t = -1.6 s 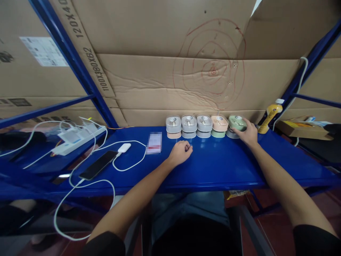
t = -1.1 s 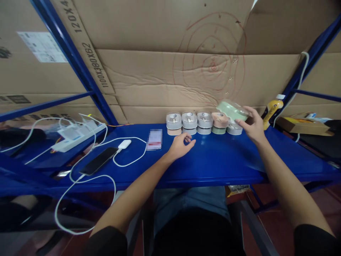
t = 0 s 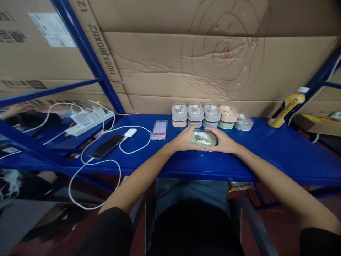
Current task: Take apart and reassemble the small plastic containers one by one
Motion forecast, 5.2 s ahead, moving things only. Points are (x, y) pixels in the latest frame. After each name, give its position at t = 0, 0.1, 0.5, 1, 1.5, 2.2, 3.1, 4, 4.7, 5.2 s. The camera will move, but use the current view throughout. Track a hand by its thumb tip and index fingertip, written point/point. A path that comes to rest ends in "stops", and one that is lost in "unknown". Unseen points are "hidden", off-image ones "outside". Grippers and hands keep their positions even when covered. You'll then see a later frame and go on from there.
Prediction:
green slotted container tray: (204, 139) (204, 139) (202, 140) (202, 139) (200, 138) (200, 138) (203, 139) (203, 136) (199, 131) (192, 129)
clear plastic lid: (204, 137) (204, 137) (210, 133) (220, 127) (219, 129) (220, 130) (224, 134) (228, 135) stops
left hand: (203, 152)/(200, 128) (202, 152)/(200, 128) (201, 149)/(199, 126) (200, 147)/(201, 134) (160, 122)/(164, 112) (162, 122)/(166, 113) (200, 148)/(201, 139) (201, 143)/(201, 138) (196, 133)/(196, 133) (191, 134)/(190, 131)
right hand: (205, 151)/(202, 129) (206, 150)/(202, 129) (210, 142)/(208, 129) (219, 134)/(220, 126) (219, 136)/(221, 130) (220, 138)/(221, 132) (223, 142)/(223, 131) (210, 147)/(208, 130) (206, 150)/(207, 124) (207, 154)/(203, 132)

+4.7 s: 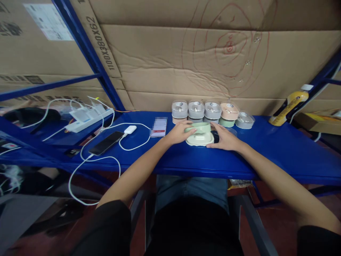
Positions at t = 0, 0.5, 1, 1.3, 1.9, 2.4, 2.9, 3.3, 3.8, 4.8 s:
green slotted container tray: (199, 129) (192, 126) (190, 129) (190, 129) (190, 129) (190, 129) (191, 129) (191, 128) (190, 128) (203, 142)
clear plastic lid: (230, 132) (230, 132) (230, 132) (230, 132) (230, 132) (230, 132) (223, 131) (207, 141) (201, 145) (229, 119)
cream container base: (200, 139) (200, 142) (201, 145) (202, 146) stops
left hand: (196, 130)/(196, 131) (191, 131)/(190, 128) (190, 137)/(189, 125) (188, 137)/(190, 122) (189, 136)/(189, 122) (189, 137)/(189, 122) (190, 137)/(190, 126) (190, 137)/(190, 125) (189, 138)/(190, 125) (200, 154)/(202, 135)
right hand: (206, 148)/(207, 122) (207, 152)/(203, 129) (207, 156)/(201, 133) (207, 157)/(200, 134) (233, 118)/(232, 121) (235, 117)/(239, 117) (217, 138)/(218, 124) (206, 149)/(201, 128) (200, 156)/(193, 136) (219, 123)/(223, 114)

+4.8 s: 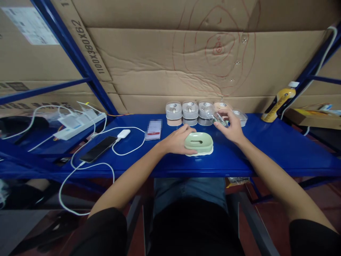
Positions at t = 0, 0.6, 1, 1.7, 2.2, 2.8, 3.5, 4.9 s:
green slotted container tray: (199, 142) (201, 143) (201, 142) (200, 140) (199, 141) (198, 141) (198, 141) (237, 137)
clear plastic lid: (220, 119) (219, 119) (216, 122) (201, 135) (200, 136) (199, 136) (199, 136) (239, 134)
left hand: (196, 155)/(197, 135) (195, 156)/(200, 137) (196, 155)/(202, 135) (200, 152)/(193, 118) (199, 153)/(195, 121) (198, 153)/(196, 127) (198, 151)/(195, 127) (194, 143)/(194, 132)
right hand: (214, 123)/(217, 114) (213, 124)/(216, 114) (210, 127)/(213, 117) (200, 147)/(198, 126) (199, 147)/(197, 129) (201, 151)/(196, 131) (201, 149)/(195, 131) (239, 146)/(238, 127)

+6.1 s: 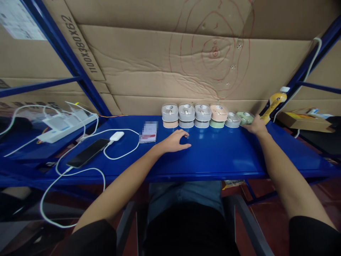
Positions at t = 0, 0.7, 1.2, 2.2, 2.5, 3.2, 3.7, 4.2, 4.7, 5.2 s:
gray slotted container tray: (233, 122) (231, 123) (235, 131) (195, 143) (195, 142) (186, 130) (191, 135) (196, 146) stops
clear plastic lid: (233, 117) (233, 119) (235, 126) (200, 132) (211, 128) (211, 133) (213, 132) stops
left hand: (191, 146)/(190, 139) (191, 146)/(190, 140) (191, 146)/(189, 140) (194, 155)/(194, 126) (193, 150)/(195, 141) (186, 134)/(185, 132) (189, 141)/(188, 136) (191, 156)/(194, 140) (193, 151)/(195, 136) (192, 153)/(196, 137)

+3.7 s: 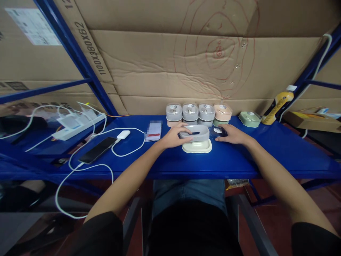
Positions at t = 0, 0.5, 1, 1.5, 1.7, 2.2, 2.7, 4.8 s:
gray slotted container tray: (195, 134) (199, 144) (201, 140) (200, 142) (201, 141) (200, 141) (203, 142) (236, 120)
clear plastic lid: (216, 131) (217, 131) (218, 131) (218, 131) (218, 131) (220, 127) (203, 137) (237, 115)
cream container base: (197, 147) (197, 147) (202, 149) (201, 150) (201, 150) (201, 149) (205, 150) hidden
left hand: (192, 140)/(192, 135) (194, 154)/(197, 139) (197, 150)/(199, 135) (195, 152)/(199, 136) (194, 151)/(199, 137) (193, 151)/(198, 134) (200, 155)/(194, 123) (197, 148)/(198, 134)
right hand: (215, 140)/(215, 128) (215, 139)/(215, 128) (215, 139)/(215, 127) (215, 139)/(215, 126) (215, 139)/(215, 126) (215, 134)/(217, 122) (204, 149)/(202, 128) (234, 117)/(236, 107)

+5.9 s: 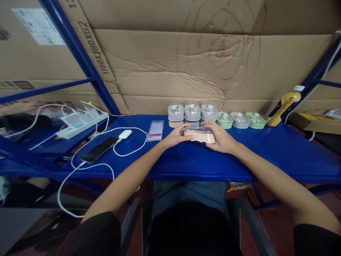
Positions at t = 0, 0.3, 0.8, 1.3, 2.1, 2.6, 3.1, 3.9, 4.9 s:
peach slotted container tray: (200, 137) (199, 140) (200, 141) (201, 140) (193, 132) (200, 142) (202, 141) (201, 140) (252, 112)
clear plastic lid: (199, 132) (198, 134) (208, 129) (220, 130) (219, 133) (220, 134) (206, 132) (202, 136) (254, 108)
left hand: (194, 138)/(192, 125) (196, 145)/(192, 126) (198, 151)/(197, 129) (197, 146)/(199, 140) (191, 136)/(190, 132) (196, 153)/(199, 136) (199, 152)/(194, 122) (198, 149)/(195, 126) (194, 140)/(192, 128)
right hand: (206, 143)/(199, 127) (201, 150)/(197, 129) (211, 136)/(207, 125) (221, 134)/(220, 130) (221, 144)/(217, 130) (218, 143)/(215, 129) (209, 144)/(206, 122) (205, 151)/(198, 129) (247, 113)/(266, 108)

